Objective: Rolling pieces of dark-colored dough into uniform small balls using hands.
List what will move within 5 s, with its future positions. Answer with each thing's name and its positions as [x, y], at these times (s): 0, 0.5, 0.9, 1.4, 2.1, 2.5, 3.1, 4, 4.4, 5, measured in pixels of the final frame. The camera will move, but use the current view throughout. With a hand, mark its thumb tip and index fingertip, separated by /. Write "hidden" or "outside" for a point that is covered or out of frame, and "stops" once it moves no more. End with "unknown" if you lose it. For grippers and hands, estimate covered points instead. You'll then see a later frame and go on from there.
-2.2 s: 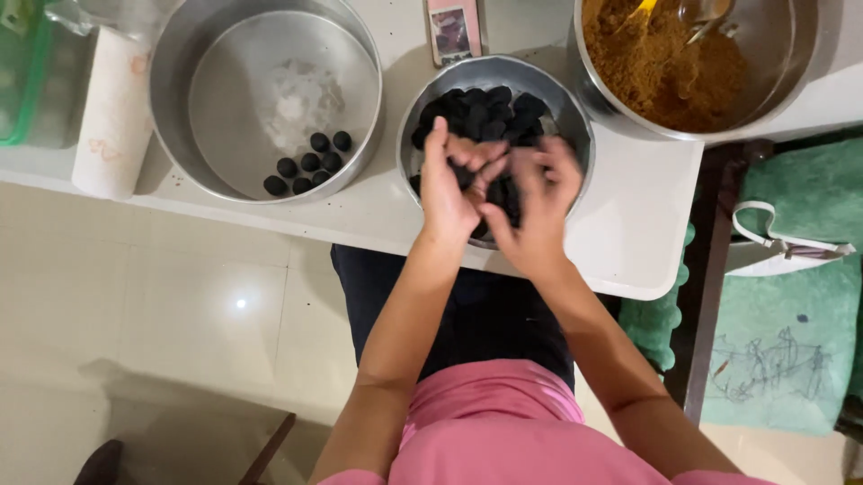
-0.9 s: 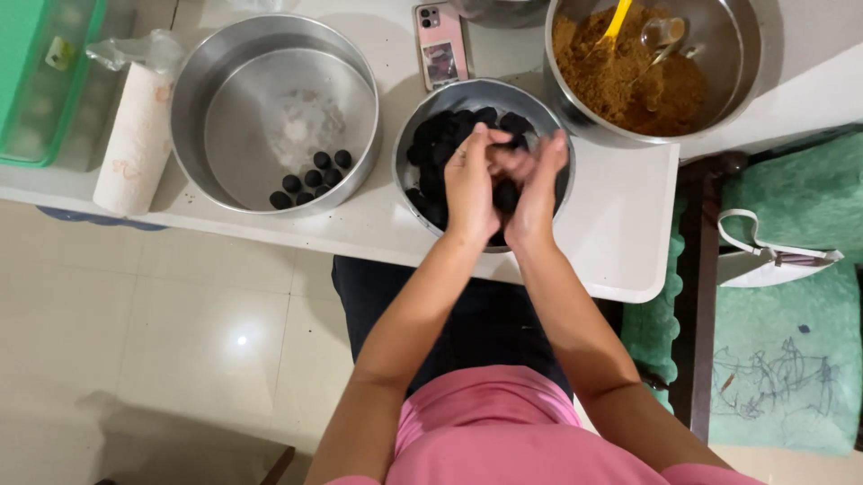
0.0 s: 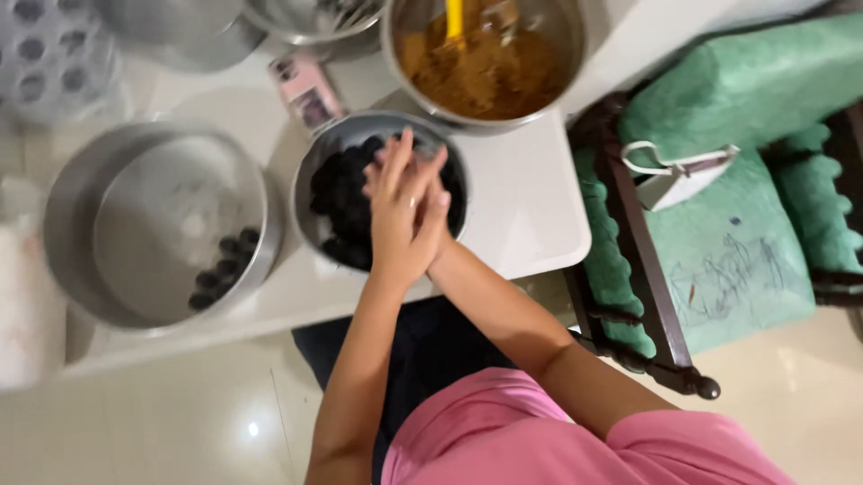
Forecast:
left hand: [434, 193]/[432, 152] [460, 208]/[453, 143] [485, 238]/[478, 164] [487, 238]/[494, 162] [456, 204]/[441, 127] [468, 213]/[449, 145] [417, 198]/[380, 124] [315, 145]/[330, 95] [369, 195]/[345, 133] [413, 174]/[320, 136]
right hand: [421, 171]/[393, 149] [450, 191]/[403, 154] [440, 160]/[380, 143] [423, 165]/[348, 169] [404, 169]/[345, 177] [411, 171]/[359, 164] [396, 153]/[329, 166] [395, 168]/[368, 158] [405, 146]/[357, 136] [414, 156]/[338, 170]

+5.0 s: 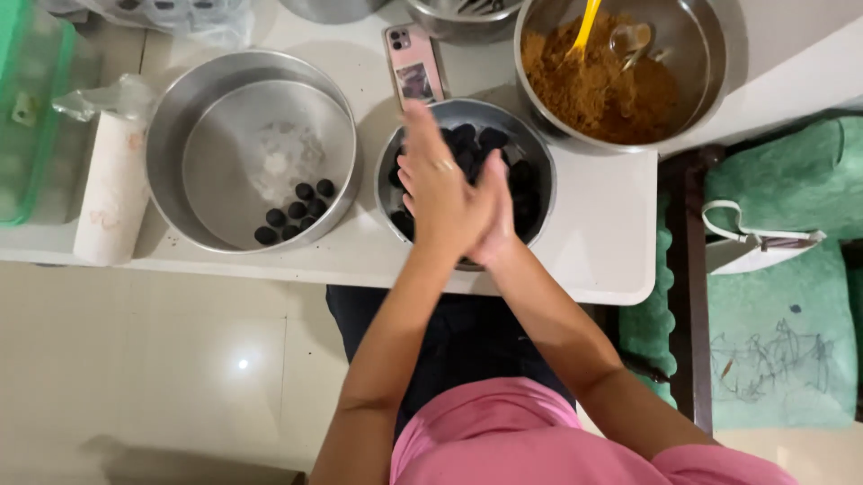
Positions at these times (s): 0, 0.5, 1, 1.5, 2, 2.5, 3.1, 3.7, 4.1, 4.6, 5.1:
left hand: [504, 170]/[426, 111] [541, 231]/[517, 146] [550, 252]/[528, 154] [542, 250]/[547, 154] [550, 266]/[555, 162] [541, 275]/[540, 184] [506, 170]/[432, 168] [511, 233]/[513, 162] [559, 251]/[566, 170] [539, 235]/[529, 146] [552, 220]/[538, 130]
right hand: [504, 152]/[424, 148] [461, 188]/[413, 185] [470, 180]/[413, 184] [487, 171]/[429, 166] [502, 199]/[432, 200] [503, 204]/[446, 164] [500, 176]/[424, 180] [487, 170]/[416, 174] [501, 171]/[421, 172] [467, 195]/[411, 201] [480, 171]/[396, 188]

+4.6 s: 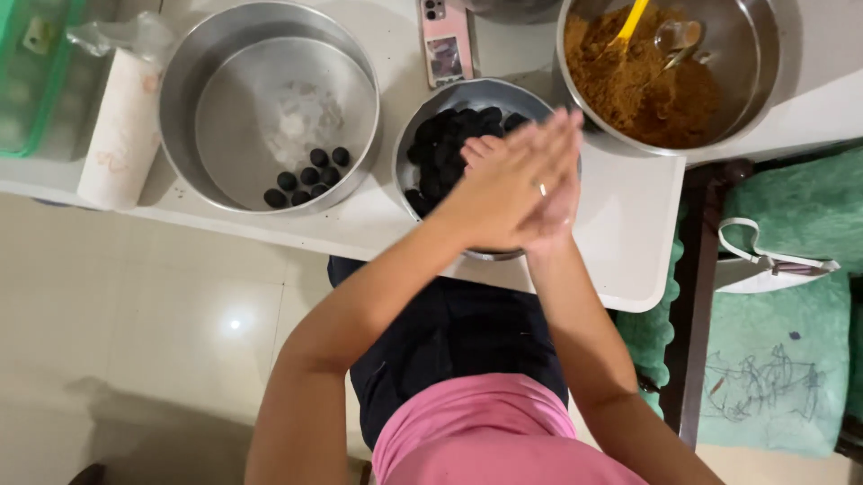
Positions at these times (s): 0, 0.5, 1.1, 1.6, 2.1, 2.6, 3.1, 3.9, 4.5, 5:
left hand: [573, 227]/[578, 131] [589, 212]/[590, 115] [619, 241]/[627, 137] [578, 267]/[597, 180] [581, 212]/[578, 115] [604, 291]/[636, 194] [565, 220]/[563, 139] [578, 219]/[572, 129] [574, 185]/[548, 95] [466, 142]/[492, 109]
right hand: [500, 177]/[439, 177] [518, 153]/[428, 161] [533, 156]/[439, 165] [526, 154]/[468, 144] [568, 195]/[447, 164] [521, 152]/[436, 154] [551, 159]/[479, 136] [496, 172]/[438, 170] [570, 184]/[448, 158] [556, 160]/[460, 164]

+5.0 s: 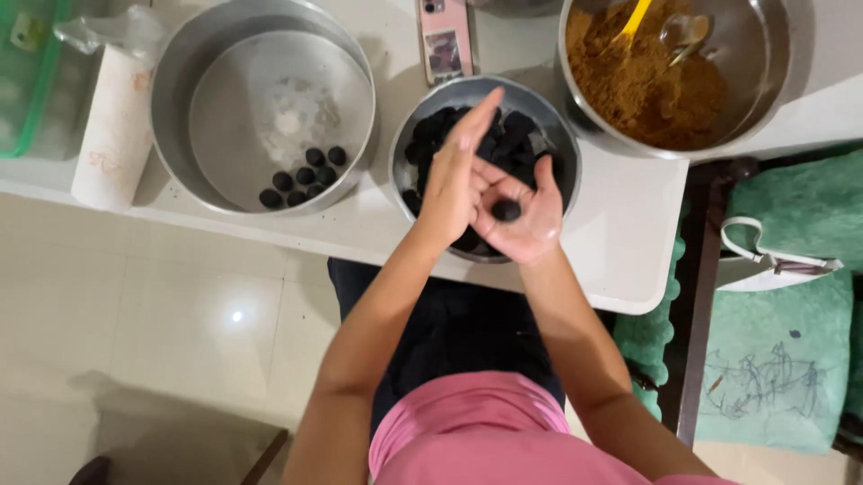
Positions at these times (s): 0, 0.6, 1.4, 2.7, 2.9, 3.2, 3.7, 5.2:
left hand: [461, 135]/[488, 99] [549, 201]/[551, 137] [587, 265]/[597, 183] [396, 258]/[427, 238] [434, 218]/[468, 211] [453, 164]/[498, 165] [403, 137]/[464, 102] [591, 242]/[602, 157]
right hand: [555, 152]/[455, 157] [523, 172]/[446, 159] [576, 205]/[489, 186] [404, 186]/[431, 152] [413, 188]/[456, 145] [404, 187]/[445, 120] [396, 219]/[406, 139] [567, 144]/[494, 101]

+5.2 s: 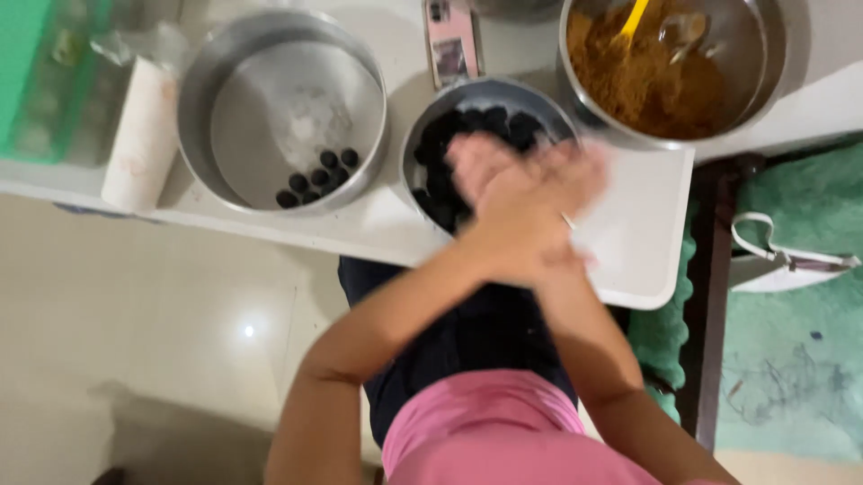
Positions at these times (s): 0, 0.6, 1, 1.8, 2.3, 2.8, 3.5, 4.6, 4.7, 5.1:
dark dough ball: hidden hidden hidden hidden hidden [504, 227] [457, 208] [301, 158] [302, 158] [293, 160]
left hand: [597, 240]/[604, 160] [594, 255]/[606, 161] [575, 226]/[575, 135] [591, 270]/[589, 173] [578, 247]/[565, 152] [505, 155]/[522, 102] [449, 217]/[455, 192] [301, 165]/[306, 147] [301, 165]/[306, 147] [272, 158]/[270, 138]
right hand: [569, 147]/[500, 111] [540, 159]/[453, 155] [534, 170]/[487, 136] [547, 157]/[458, 154] [577, 137]/[496, 121] [548, 156]/[452, 155] [568, 169]/[493, 156] [626, 158]/[562, 150] [621, 156]/[558, 150] [514, 164]/[514, 141]

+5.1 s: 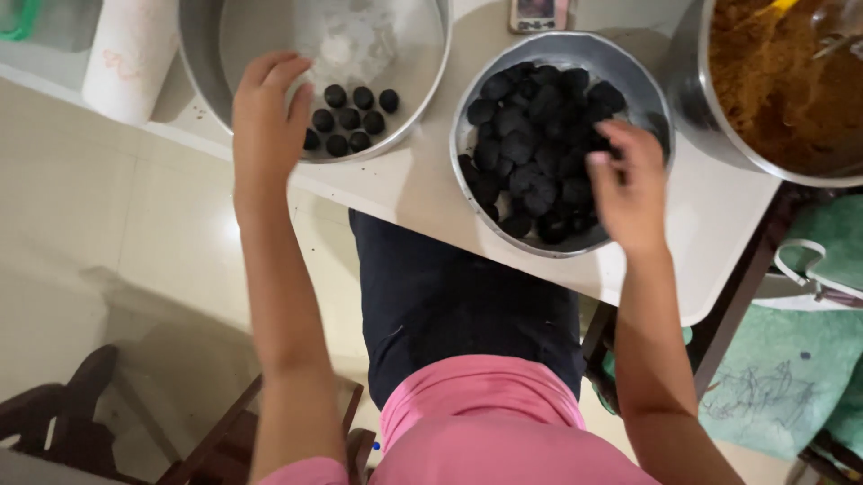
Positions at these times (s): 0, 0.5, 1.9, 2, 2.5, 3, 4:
left hand: [307, 93]/[309, 66] [414, 220]/[425, 202] [436, 229]/[450, 216] [438, 230]/[452, 218] [521, 201]/[529, 173] [572, 235]/[577, 185] [617, 218]/[637, 132]
right hand: [595, 160]/[602, 132] [542, 207]/[538, 172] [563, 209]/[570, 167] [563, 205]/[571, 172] [592, 170]/[574, 176] [599, 189]/[561, 185] [619, 169]/[547, 133]

